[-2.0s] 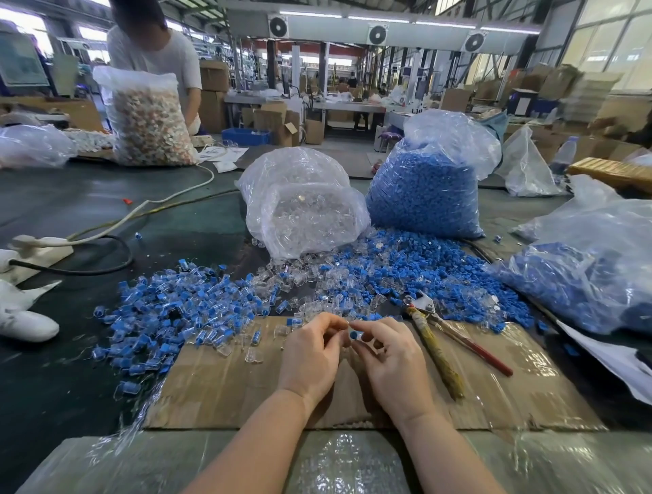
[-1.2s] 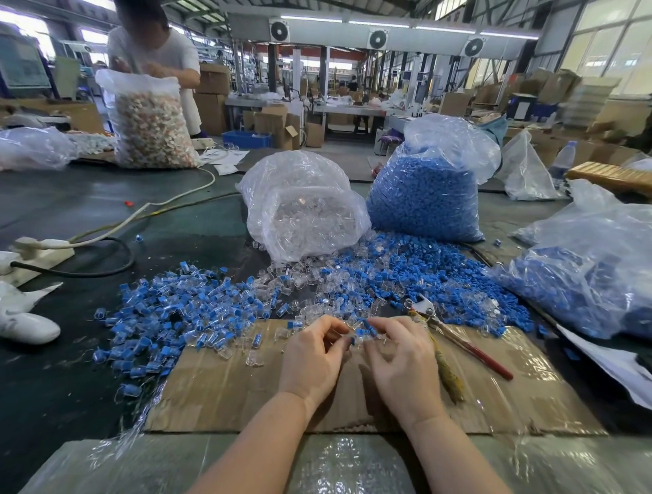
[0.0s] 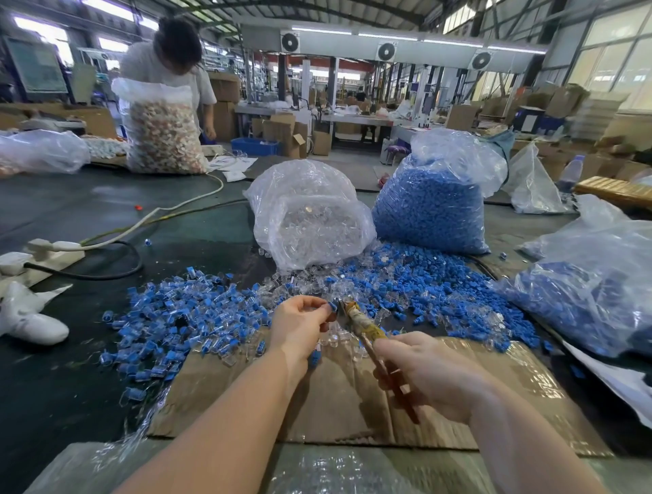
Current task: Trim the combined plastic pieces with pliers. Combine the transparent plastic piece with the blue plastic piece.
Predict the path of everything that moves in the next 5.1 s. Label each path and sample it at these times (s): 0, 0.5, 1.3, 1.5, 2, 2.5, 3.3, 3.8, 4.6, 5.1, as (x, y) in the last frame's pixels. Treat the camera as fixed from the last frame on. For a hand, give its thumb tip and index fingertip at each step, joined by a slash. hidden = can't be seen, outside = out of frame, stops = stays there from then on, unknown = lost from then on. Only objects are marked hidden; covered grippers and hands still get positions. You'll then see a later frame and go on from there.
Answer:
pliers with yellow and red handles: (371, 341) (373, 343) (376, 349) (377, 348) (446, 341) (447, 352) (456, 357) stops
transparent plastic piece: hidden hidden hidden hidden hidden hidden hidden (369, 353) (356, 353) (351, 343)
blue plastic piece: hidden hidden hidden hidden hidden hidden hidden hidden (375, 345) (361, 342)
left hand: (327, 306)/(329, 302) (324, 306)/(326, 304) (327, 313)/(330, 309) (327, 310)/(330, 307) (252, 293)/(257, 288) (302, 319)/(299, 314) (360, 346)/(362, 324) (370, 350)/(375, 337) (352, 343)/(360, 343) (350, 344)/(359, 345)
right hand: (369, 351)/(373, 360) (387, 380)/(374, 363) (386, 379)/(360, 372) (384, 384)/(355, 364) (435, 355)/(443, 322) (432, 360)/(450, 341) (407, 331)/(398, 326) (383, 339)/(377, 333) (381, 346)/(375, 339) (364, 344)/(366, 350)

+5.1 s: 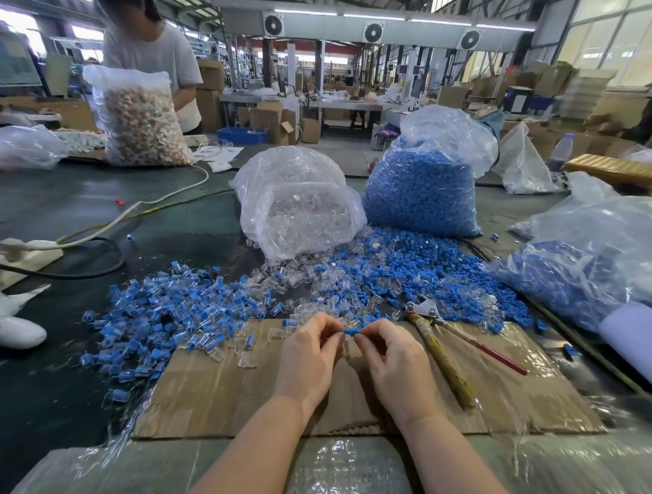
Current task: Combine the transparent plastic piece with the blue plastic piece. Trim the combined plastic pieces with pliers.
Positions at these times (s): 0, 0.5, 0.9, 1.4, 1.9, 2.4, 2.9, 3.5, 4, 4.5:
pliers with yellow and red handles: (446, 346) (446, 346) (446, 346) (446, 346) (446, 346) (446, 346) (432, 333) (409, 315) (349, 327) (349, 329)
transparent plastic piece: (341, 333) (341, 335) (343, 336) (339, 331) (342, 336) (345, 338) (343, 336) (334, 320) (310, 300) (311, 301)
blue plastic piece: (351, 331) (352, 335) (351, 339) (349, 337) (349, 338) (350, 340) (347, 338) (335, 321) (312, 295) (313, 297)
left hand: (341, 334)/(349, 334) (338, 330)/(345, 330) (345, 337)/(350, 332) (341, 334)/(348, 324) (343, 336)/(351, 330) (345, 336)/(351, 331) (343, 334)/(348, 330) (333, 314)/(335, 310) (305, 297)/(307, 294) (304, 300)/(304, 299)
right hand: (355, 334)/(358, 340) (351, 341)/(359, 350) (350, 342)/(359, 351) (348, 343)/(356, 343) (349, 345)/(342, 327) (350, 349)/(342, 332) (422, 335)/(464, 318) (410, 317)/(419, 316) (360, 364)/(355, 353) (372, 369)/(352, 357)

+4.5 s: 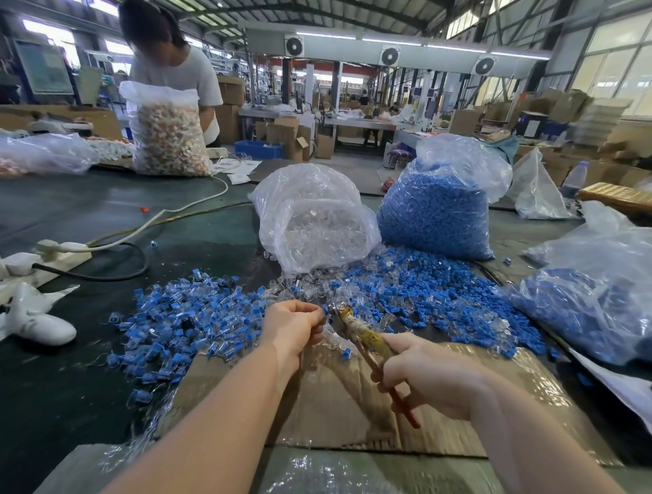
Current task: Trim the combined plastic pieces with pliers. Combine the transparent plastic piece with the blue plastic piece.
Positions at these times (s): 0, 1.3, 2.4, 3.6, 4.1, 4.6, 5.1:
pliers with yellow and red handles: (371, 344) (444, 353) (453, 364) stops
left hand: (321, 313)/(321, 312) (255, 300)/(260, 293) (303, 331)/(304, 318) (355, 347)/(361, 338) (352, 350)/(358, 334) (347, 342)/(353, 342) (347, 344)/(350, 335)
right hand: (387, 385)/(368, 372) (431, 364)/(448, 333) (357, 371)/(355, 361) (378, 342)/(374, 343) (377, 342)/(374, 343) (373, 340)/(375, 346) (364, 346)/(366, 352)

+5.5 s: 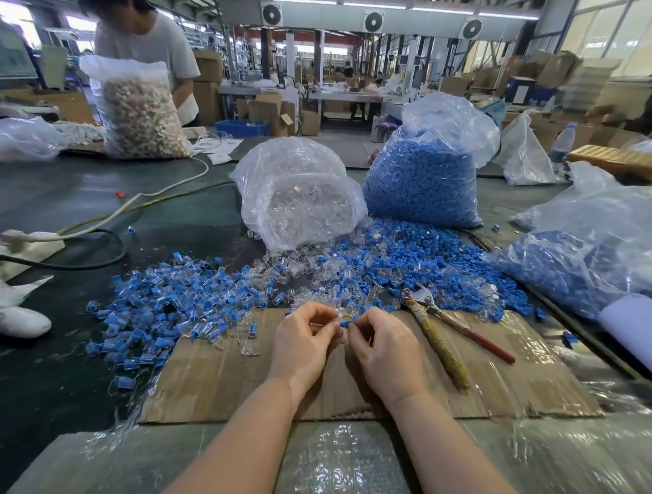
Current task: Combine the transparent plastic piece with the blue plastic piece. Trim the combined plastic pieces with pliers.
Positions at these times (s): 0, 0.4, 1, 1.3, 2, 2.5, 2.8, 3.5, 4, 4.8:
pliers with yellow and red handles: (440, 331) (440, 331) (440, 331) (440, 331) (420, 307) (361, 311) (355, 310) (358, 313) (361, 313) (414, 297)
transparent plastic piece: (337, 323) (338, 324) (338, 325) (338, 323) (332, 310) (316, 290) (313, 288) (318, 288) (319, 286) hidden
blue plastic piece: (344, 324) (343, 324) (343, 326) (341, 326) (334, 310) (319, 286) (315, 286) (320, 287) (321, 285) hidden
left hand: (336, 324)/(340, 317) (335, 324)/(340, 318) (336, 323)/(345, 316) (339, 324)/(342, 317) (327, 312)/(330, 305) (312, 292)/(313, 285) (307, 289)/(307, 282) (311, 291)/(310, 284) (312, 288)/(312, 281) (250, 278)/(260, 271)
right hand: (350, 325)/(357, 334) (343, 327)/(349, 331) (341, 334)/(334, 316) (354, 324)/(355, 306) (416, 305)/(433, 317) (360, 345)/(362, 338) (370, 347)/(360, 337) (371, 346)/(354, 335) (369, 356)/(344, 333) (399, 316)/(401, 287)

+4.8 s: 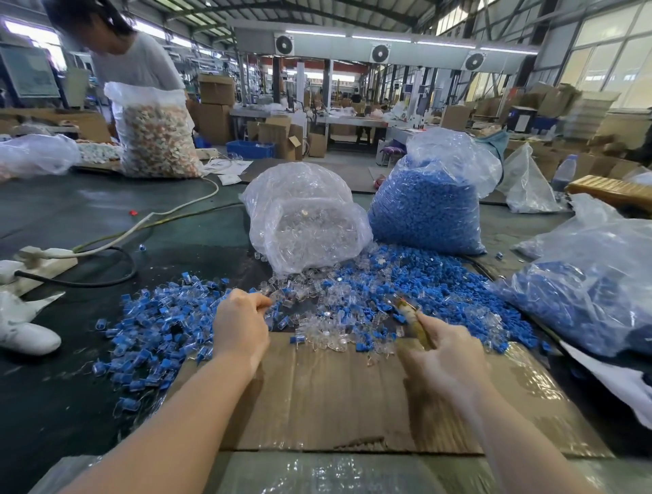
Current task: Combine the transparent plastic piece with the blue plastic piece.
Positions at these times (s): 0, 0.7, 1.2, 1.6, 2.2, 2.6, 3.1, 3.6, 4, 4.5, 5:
pliers with yellow and red handles: (420, 329) (436, 359) stops
blue plastic piece: hidden (362, 347) (358, 352) (356, 352) (359, 344) (354, 343) (353, 347) (351, 350) stops
left hand: (257, 302)/(267, 294) (338, 334)/(342, 317) (347, 342)/(345, 331) (344, 350)/(341, 347) (338, 341)/(350, 332) (335, 339)/(349, 327) (345, 347)/(351, 338) (343, 346)/(351, 342) (344, 347)/(352, 342) stops
right hand: (403, 344)/(406, 315) (374, 347)/(364, 329) (369, 348)/(361, 346) (360, 364)/(356, 359) (367, 350)/(361, 348) (359, 346)/(363, 352) (357, 354)/(365, 361) (350, 360)/(352, 347) (349, 354)/(355, 355) (348, 358)/(359, 364) (348, 359)/(353, 353)

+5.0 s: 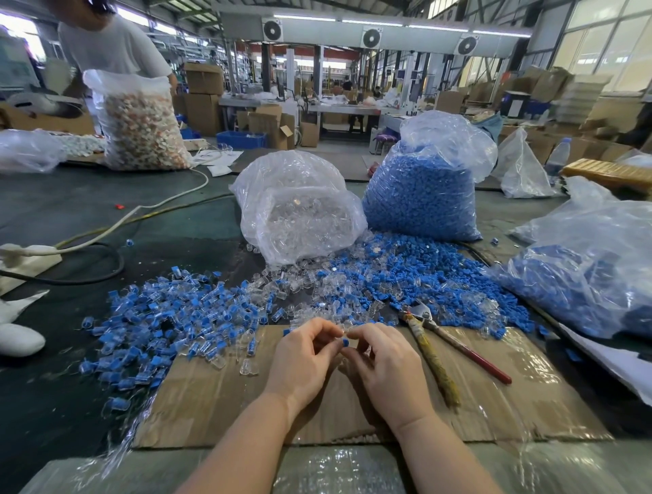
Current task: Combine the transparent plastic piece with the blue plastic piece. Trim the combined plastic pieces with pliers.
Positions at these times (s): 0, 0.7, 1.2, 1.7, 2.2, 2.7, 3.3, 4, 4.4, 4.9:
pliers with yellow and red handles: (435, 349) (435, 349) (435, 349) (435, 349) (435, 349) (435, 349) (435, 349) (427, 337) (424, 328) (371, 344)
transparent plastic piece: (340, 340) (341, 341) (340, 342) (340, 343) (342, 343) (342, 343) (341, 342) (342, 341) (340, 333) (323, 313)
blue plastic piece: (344, 342) (346, 343) (345, 344) (344, 345) (345, 345) (345, 345) (344, 343) (345, 345) (342, 337) (324, 307)
left hand: (342, 342)/(346, 337) (342, 342)/(347, 336) (337, 338)/(345, 336) (336, 340)/(345, 337) (342, 342)/(346, 338) (342, 342)/(346, 338) (340, 341)/(346, 336) (341, 341)/(345, 337) (337, 335)/(340, 331) (319, 310)/(321, 306)
right hand: (343, 350)/(348, 343) (336, 348)/(348, 345) (330, 352)/(343, 341) (328, 354)/(339, 338) (330, 352)/(344, 342) (328, 354)/(344, 345) (339, 345)/(346, 344) (424, 337)/(460, 324) (425, 327)/(435, 345) (374, 377)/(371, 365)

